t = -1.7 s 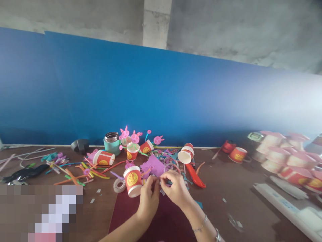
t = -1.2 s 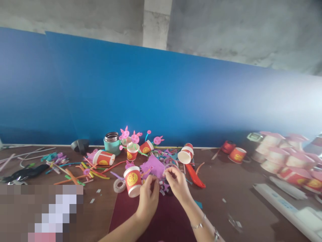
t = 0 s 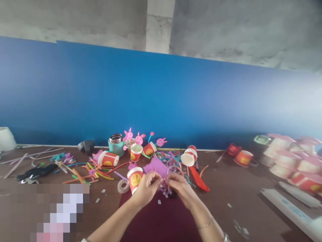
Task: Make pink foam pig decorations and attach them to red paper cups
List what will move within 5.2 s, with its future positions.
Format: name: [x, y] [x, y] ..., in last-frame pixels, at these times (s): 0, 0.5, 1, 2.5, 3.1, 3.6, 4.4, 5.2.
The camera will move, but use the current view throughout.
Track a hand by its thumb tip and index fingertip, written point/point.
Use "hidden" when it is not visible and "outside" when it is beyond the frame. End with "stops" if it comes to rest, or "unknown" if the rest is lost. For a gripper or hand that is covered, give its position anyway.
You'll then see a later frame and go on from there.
red paper cup with pink foam pig and purple straw: [135, 180] [136, 181] [138, 183] [141, 192] [144, 194] [143, 188] [143, 189] [147, 191]
left hand: [162, 178]/[161, 184] [125, 164]/[124, 165] [128, 163]/[125, 162] [131, 167]/[133, 171] [136, 168]/[137, 170] [133, 168]/[133, 172] [136, 169]/[136, 173] [137, 170]/[137, 173]
right hand: [163, 180]/[164, 184] [162, 177]/[162, 178] [157, 172]/[159, 175] unknown

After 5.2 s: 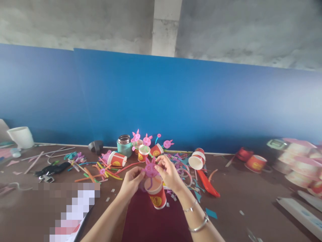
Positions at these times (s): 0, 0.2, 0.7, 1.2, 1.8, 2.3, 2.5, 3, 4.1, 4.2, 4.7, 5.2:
red paper cup with pink foam pig and purple straw: [156, 193] [157, 192] [156, 192] [155, 191] [152, 187] [150, 180] [148, 177] [150, 178] [150, 184] stops
left hand: [147, 171]/[146, 174] [147, 172]/[147, 172] [147, 171]/[147, 175] [146, 170]/[145, 173] [146, 172]/[142, 158] [151, 175]/[141, 161] [148, 171]/[140, 160] [147, 172]/[142, 161] [150, 180]/[146, 160] stops
right hand: [157, 167]/[156, 163] [157, 166]/[157, 162] [157, 167]/[156, 161] [156, 164]/[155, 159] [156, 166]/[156, 167] [165, 157]/[164, 151] [169, 159]/[165, 154] [157, 170]/[157, 169] [159, 174]/[160, 175] [159, 174]/[160, 175] [158, 176]/[159, 174] [159, 176]/[159, 171]

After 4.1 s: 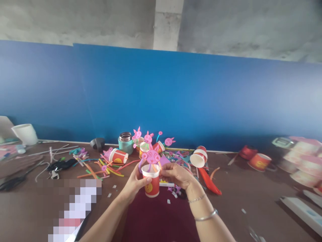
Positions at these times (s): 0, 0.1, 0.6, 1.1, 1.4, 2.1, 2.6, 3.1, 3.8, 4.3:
red paper cup with pink foam pig and purple straw: [151, 181] [151, 181] [151, 179] [151, 180] [152, 180] [149, 175] [149, 174] [151, 179] [148, 173] [150, 169]
left hand: [150, 178]/[147, 157] [151, 178]/[147, 157] [151, 178]/[147, 158] [151, 178]/[148, 157] [151, 178]/[148, 158] [149, 172]/[144, 156] [149, 171]/[143, 156] [150, 176]/[145, 157] [147, 170]/[141, 155] [138, 163]/[135, 155]
right hand: [160, 172]/[161, 173] [160, 172]/[161, 172] [159, 174]/[160, 172] [160, 173]/[160, 169] [159, 173]/[159, 168] [158, 162]/[159, 164] [156, 162]/[157, 164] [159, 170]/[161, 170] [154, 172]/[155, 164] [148, 179]/[149, 165]

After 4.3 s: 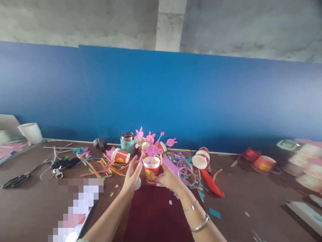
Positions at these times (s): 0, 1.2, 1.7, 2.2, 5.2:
red paper cup with pink foam pig and purple straw: [151, 169] [137, 157] [137, 158] [137, 158] [132, 160]
bunch of colorful straws: [103, 168] [103, 168] [105, 171] [102, 169] [172, 165]
left hand: [140, 163]/[137, 155] [123, 175]/[126, 174] [103, 169]/[110, 172] [88, 171]/[105, 161] [170, 162]/[170, 150]
right hand: [150, 179]/[151, 165] [137, 165]/[141, 156] [137, 165]/[142, 157] [140, 164]/[144, 157] unknown

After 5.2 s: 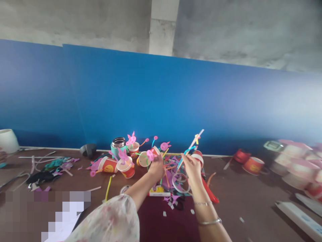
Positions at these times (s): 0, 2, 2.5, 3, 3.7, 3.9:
red paper cup with pink foam pig and purple straw: [127, 168] [127, 168] [127, 168] [127, 168] [116, 179] [122, 172]
red paper cup with pink foam pig and green straw: [145, 159] [145, 159] [145, 159] [145, 159] [133, 162] [139, 159]
few pale and blue straws: hidden [149, 158] [152, 160] [174, 154] hidden hidden
blue straw: hidden hidden [102, 129] [162, 162] hidden hidden

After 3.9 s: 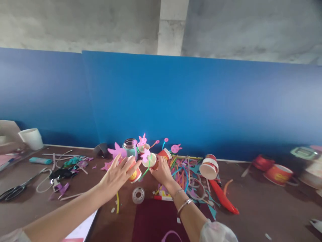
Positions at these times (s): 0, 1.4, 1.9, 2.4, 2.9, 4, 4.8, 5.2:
red paper cup with pink foam pig and purple straw: [134, 174] [134, 168] [135, 169] [130, 164] [130, 165] [134, 169] stops
plain red paper cup: [209, 169] [209, 169] [209, 169] [209, 169] [208, 168] [153, 184] [151, 191] [156, 199]
small black-handled scissors: [192, 208] [192, 208] [192, 208] [192, 208] [192, 208] hidden [186, 199] [182, 197]
left hand: [122, 170]/[140, 162] [123, 165]/[140, 160] [139, 162]/[142, 153] [153, 159]/[151, 159] [153, 161]/[151, 156] [155, 183]/[152, 178] [151, 188]/[152, 179] [157, 194]/[154, 180]
right hand: [153, 168]/[155, 158] [151, 169]/[163, 154] [162, 160]/[159, 160] [168, 160]/[163, 156] [210, 170]/[212, 165] [171, 190]/[169, 196] [189, 199]/[183, 199] [191, 203]/[182, 195]

